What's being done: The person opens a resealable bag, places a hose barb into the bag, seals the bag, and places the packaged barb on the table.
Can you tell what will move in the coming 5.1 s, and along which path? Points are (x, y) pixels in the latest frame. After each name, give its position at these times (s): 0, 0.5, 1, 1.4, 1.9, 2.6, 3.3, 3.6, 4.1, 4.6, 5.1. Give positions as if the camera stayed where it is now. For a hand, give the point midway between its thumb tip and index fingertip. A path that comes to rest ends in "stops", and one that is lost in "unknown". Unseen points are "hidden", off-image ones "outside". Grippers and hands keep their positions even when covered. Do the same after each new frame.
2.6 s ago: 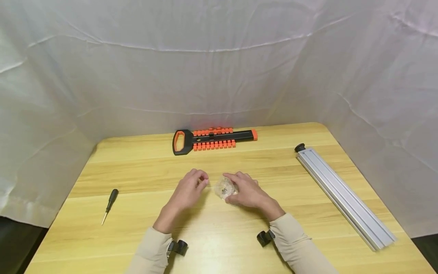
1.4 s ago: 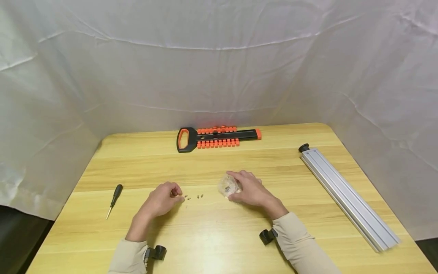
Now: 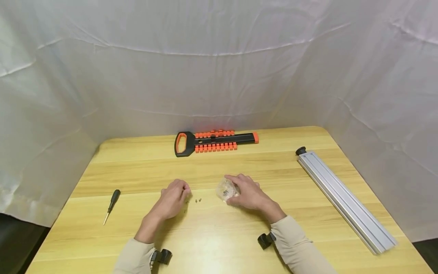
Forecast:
left hand: (190, 191) (206, 189) (214, 189) (221, 188) (224, 188) (205, 189) (190, 197) (187, 200) (185, 200) (193, 191) (207, 186)

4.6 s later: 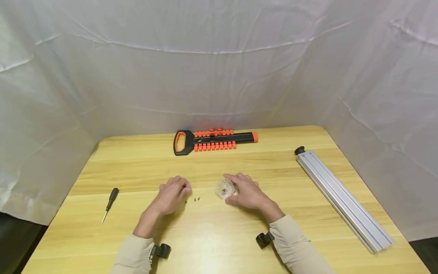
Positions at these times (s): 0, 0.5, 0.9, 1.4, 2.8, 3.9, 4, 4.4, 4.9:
left hand: (192, 190) (206, 185) (218, 186) (224, 187) (195, 193) (186, 200) (186, 199) (191, 196) (206, 188)

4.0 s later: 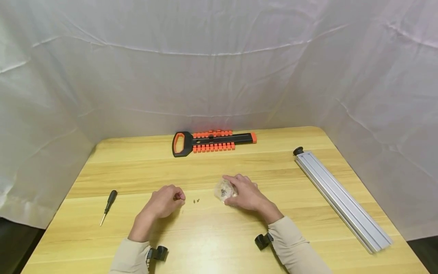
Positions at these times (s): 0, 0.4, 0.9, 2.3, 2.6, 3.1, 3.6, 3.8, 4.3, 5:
left hand: (185, 201) (190, 197) (205, 189) (211, 186) (203, 190) (196, 202) (196, 201) (197, 201) (200, 195) (217, 188)

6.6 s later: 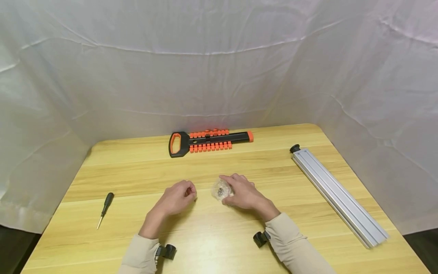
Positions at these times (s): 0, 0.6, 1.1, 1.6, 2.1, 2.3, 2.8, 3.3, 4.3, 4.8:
left hand: (197, 194) (196, 200) (198, 200) (198, 199) (206, 191) (211, 188) (220, 188) (218, 190) (221, 197) (216, 194)
right hand: (222, 189) (222, 189) (223, 189) (222, 189) (222, 189) (222, 189) (222, 189) (224, 188) (237, 185) (240, 185)

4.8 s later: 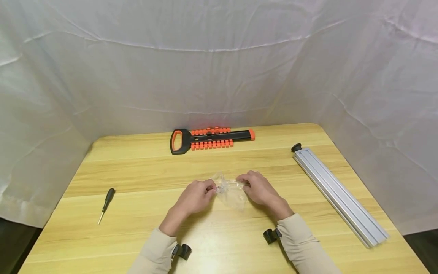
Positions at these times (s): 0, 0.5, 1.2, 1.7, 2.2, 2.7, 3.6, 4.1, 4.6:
clear resealable plastic bag: (230, 190) (227, 193) (225, 194) (225, 190) (224, 186) (223, 177) (226, 176) (223, 169) (224, 169)
left hand: (217, 192) (216, 190) (218, 182) (215, 172) (213, 164) (210, 158) (213, 160) (216, 182) (211, 160)
right hand: (241, 183) (240, 189) (242, 201) (242, 202) (239, 200) (238, 197) (241, 166) (240, 159) (241, 156)

